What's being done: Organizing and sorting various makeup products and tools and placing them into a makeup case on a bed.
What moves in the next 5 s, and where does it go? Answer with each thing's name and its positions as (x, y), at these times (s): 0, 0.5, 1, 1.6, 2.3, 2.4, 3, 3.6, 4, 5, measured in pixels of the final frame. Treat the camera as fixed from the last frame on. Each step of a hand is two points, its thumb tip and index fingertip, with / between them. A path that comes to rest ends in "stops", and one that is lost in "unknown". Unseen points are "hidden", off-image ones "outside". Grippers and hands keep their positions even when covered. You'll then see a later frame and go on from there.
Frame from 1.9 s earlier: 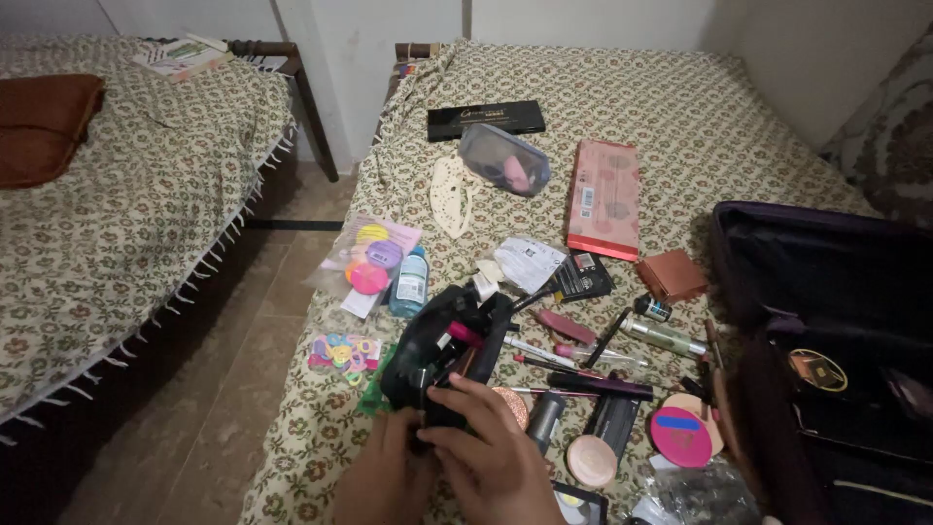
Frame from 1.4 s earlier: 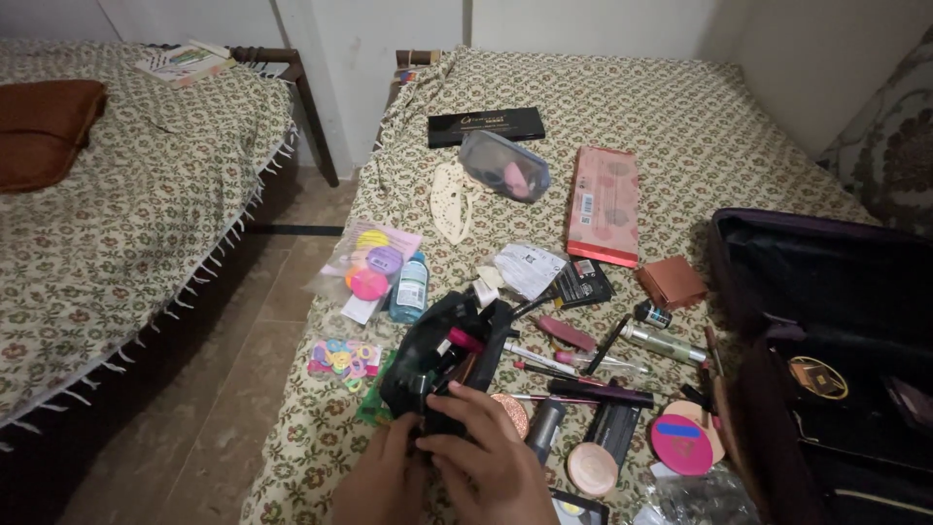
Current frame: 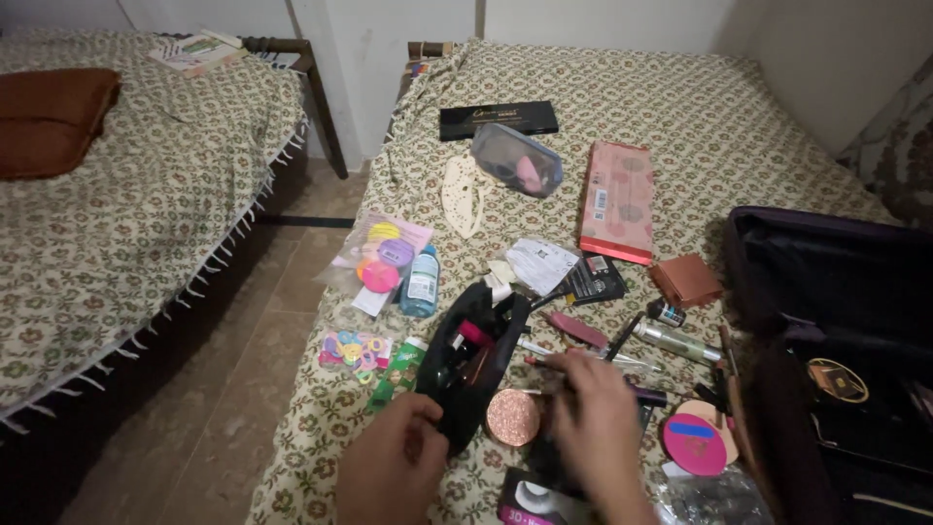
black mesh makeup pouch: (469, 362) (468, 354) (467, 315) (443, 339) (442, 374) (439, 375) (440, 384) stops
dark purple mascara tube: (641, 395) (589, 372) (549, 331) hidden hidden hidden hidden hidden hidden hidden
bunch of red and white makeup pencils: (536, 353) (536, 353) (536, 353) (536, 353) (550, 353) (550, 358) (558, 358) (592, 354) (592, 362) (608, 361)
left hand: (437, 434)/(430, 404) (460, 421)/(455, 384) (497, 373)/(470, 323) (466, 404)/(438, 344) (419, 408)/(412, 379) (414, 405)/(406, 371) (548, 391)/(545, 376) (541, 389)/(531, 343) (544, 387)/(533, 345) (578, 388)/(569, 385)
right hand: (557, 386)/(551, 358) (582, 384)/(589, 362) (586, 339)/(610, 306) (482, 362)/(441, 343) (595, 383)/(583, 351) (595, 405)/(583, 387) (594, 393)/(583, 358) (605, 369)/(595, 384) (598, 385)/(581, 377) (581, 384)/(576, 382)

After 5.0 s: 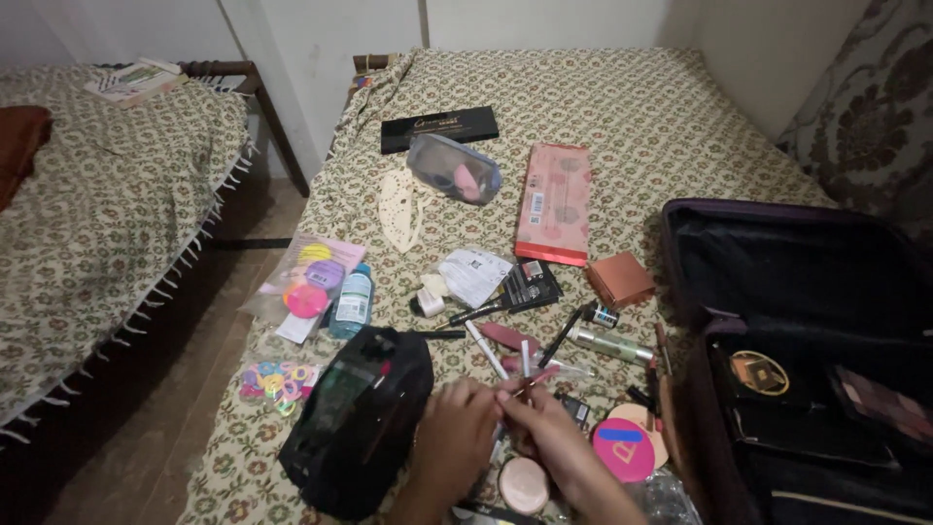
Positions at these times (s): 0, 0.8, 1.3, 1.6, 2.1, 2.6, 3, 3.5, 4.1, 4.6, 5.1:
bunch of red and white makeup pencils: (516, 376) (538, 386) (544, 388) (547, 387) (543, 392) (542, 389) (597, 376) (631, 375) (672, 347) (743, 324) (742, 326)
black eyeliner pen: (442, 334) (442, 334) (474, 326) (494, 321) (524, 369) (535, 375) hidden hidden hidden hidden hidden
long dark makeup pencil: (560, 337) (560, 337) (560, 337) (560, 337) (560, 337) (560, 337) (564, 322) (597, 365) hidden hidden hidden
brown lip pencil with coral cap: (660, 350) (660, 350) (660, 350) (660, 350) (660, 350) (660, 350) (660, 350) hidden hidden (651, 331) (613, 328)
left hand: (497, 404)/(491, 402) (517, 393)/(505, 392) (445, 343)/(443, 328) (489, 338)/(485, 317) (523, 350)/(527, 349) (518, 351)/(526, 348) (550, 358)/(554, 340) (558, 345)/(585, 336) (578, 344)/(604, 319) (636, 387)/(651, 363) (589, 366)/(614, 341)
right hand: (508, 399)/(504, 396) (544, 371)/(525, 371) (549, 376)/(530, 366) (549, 376)/(530, 366) (544, 376)/(517, 372) (540, 376)/(523, 374) (598, 359)/(584, 353) (634, 345)/(615, 355) (651, 341)/(645, 333) (721, 310)/(707, 302) (726, 308)/(714, 301)

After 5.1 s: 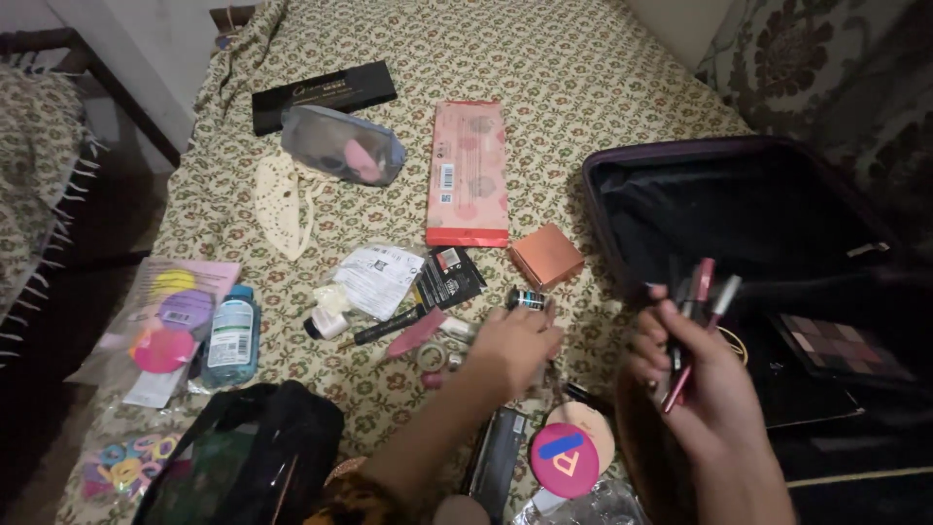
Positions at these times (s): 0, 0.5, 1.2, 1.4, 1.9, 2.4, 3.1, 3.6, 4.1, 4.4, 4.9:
bunch of red and white makeup pencils: (694, 324) (545, 375) (534, 394) (549, 388) (673, 347) (659, 347) (533, 393) (518, 399) (511, 398) stops
brown lip pencil with coral cap: (551, 339) (490, 359) (505, 395) (545, 382) (645, 347) (628, 345) hidden hidden hidden hidden hidden
short black makeup pencil: (586, 398) hidden hidden hidden hidden (554, 385) (505, 390) (485, 400) (476, 394) (477, 392) (464, 390)
left hand: (531, 377)/(556, 342) (489, 362)/(509, 340) (499, 422)/(527, 365) (512, 398)/(538, 356) (544, 428)/(573, 385) (539, 393)/(545, 378) (470, 359)/(485, 360) (463, 351)/(454, 380) (456, 350)/(464, 348) (431, 357)/(448, 341) (437, 343)/(431, 351)
right hand: (674, 303)/(660, 296) (531, 353)/(518, 366) (532, 373)/(511, 385) (551, 358)/(525, 359) (656, 315)/(635, 304) (646, 319)/(619, 303) (510, 378)/(493, 371) (477, 400)/(475, 406) (486, 392)/(485, 382) (491, 387)/(482, 382) (482, 397)/(480, 388)

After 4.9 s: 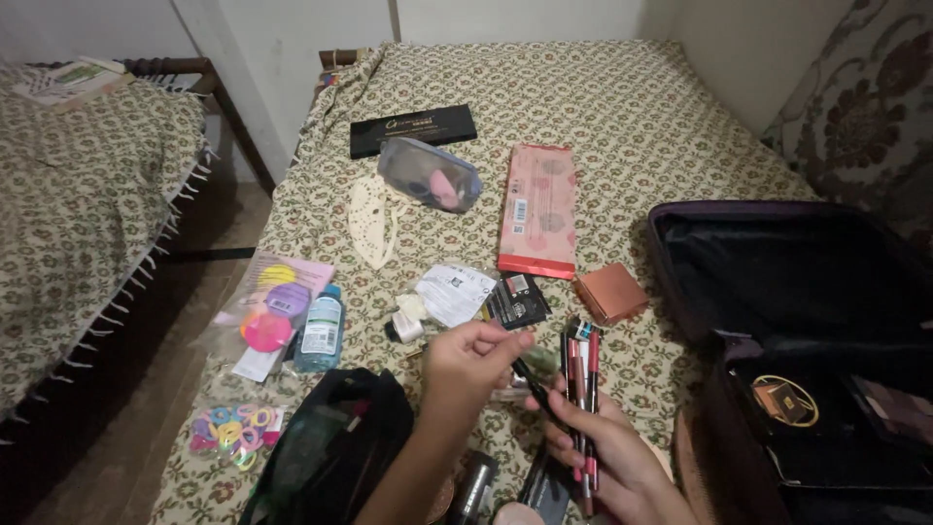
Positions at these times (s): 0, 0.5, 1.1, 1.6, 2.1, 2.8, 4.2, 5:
black mesh makeup pouch: (329, 448) (329, 448) (329, 448) (329, 448) (360, 460) (323, 466) (323, 435) (323, 435)
bunch of red and white makeup pencils: (583, 401) (587, 405) (579, 401) (550, 409) (512, 440) (524, 445) (578, 409) (603, 404)
short black makeup pencil: (538, 391) (547, 393) (540, 392) (503, 396) hidden hidden hidden hidden
powder puff in white plastic packet: (452, 293) (452, 293) (452, 293) (452, 293) (452, 293) (452, 293) (449, 296) (563, 341)
left hand: (528, 338)/(519, 346) (536, 356)/(540, 349) (527, 358)/(512, 320) (497, 380)/(482, 334) (339, 340)/(346, 319) (356, 402)/(362, 358) (456, 365)/(462, 333) (546, 333)/(543, 325)
right hand: (557, 397)/(554, 390) (560, 390)/(553, 388) (551, 391)/(540, 395) (522, 400)/(523, 393) (500, 414)/(472, 403) (513, 421)/(491, 401) (586, 382)/(548, 396) (616, 375)/(579, 381)

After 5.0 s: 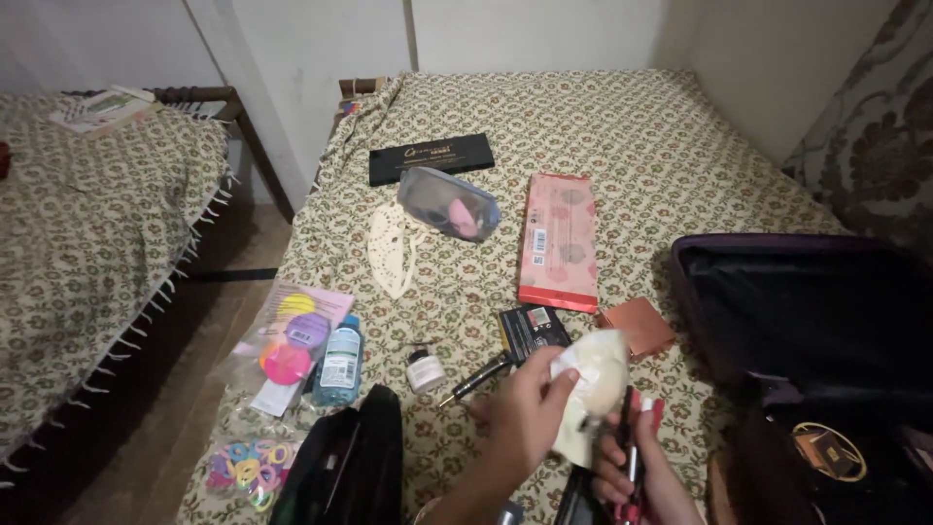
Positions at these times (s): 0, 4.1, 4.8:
bunch of red and white makeup pencils: (633, 449) (625, 434) (580, 444)
powder puff in white plastic packet: (590, 382) (619, 402) (619, 402)
translucent grey brush pouch: (448, 203) (571, 425) (534, 475)
left hand: (575, 376)/(571, 366) (570, 417)/(566, 409) (547, 462)/(531, 441)
right hand: (646, 418)/(607, 424) (579, 434)/(596, 423) (548, 461)/(553, 425)

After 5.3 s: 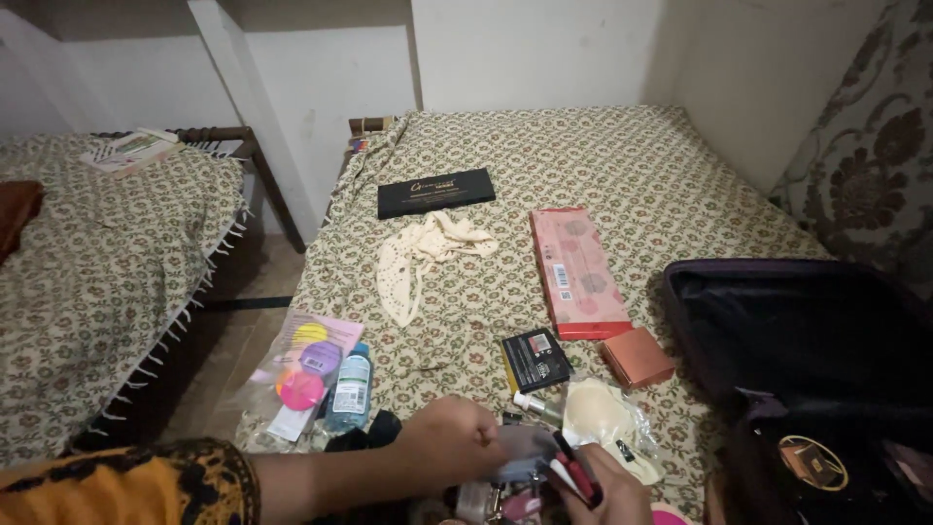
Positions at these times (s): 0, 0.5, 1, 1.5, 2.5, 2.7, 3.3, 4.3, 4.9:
bunch of red and white makeup pencils: (574, 471) (570, 479) (599, 476) (566, 501) (540, 510) (541, 513) (558, 513) (598, 473) (701, 434)
translucent grey brush pouch: (513, 464) (527, 471) (503, 453) (508, 449) (505, 452) (504, 452) (506, 458) (507, 442) (546, 451)
left hand: (501, 458)/(485, 457) (512, 486)/(501, 472) (424, 445)/(421, 427) (478, 477)/(505, 420) (454, 443)/(486, 430) (459, 439)/(476, 449) (518, 461)/(478, 433) (492, 429)/(478, 426) (533, 474)/(526, 459)
right hand: (557, 479)/(561, 451) (559, 483)/(556, 454) (579, 488)/(576, 441) (577, 510)/(555, 464) (549, 524)/(535, 478) (546, 524)/(534, 475) (556, 510)/(537, 474) (571, 487)/(575, 440) (643, 446)/(649, 437)

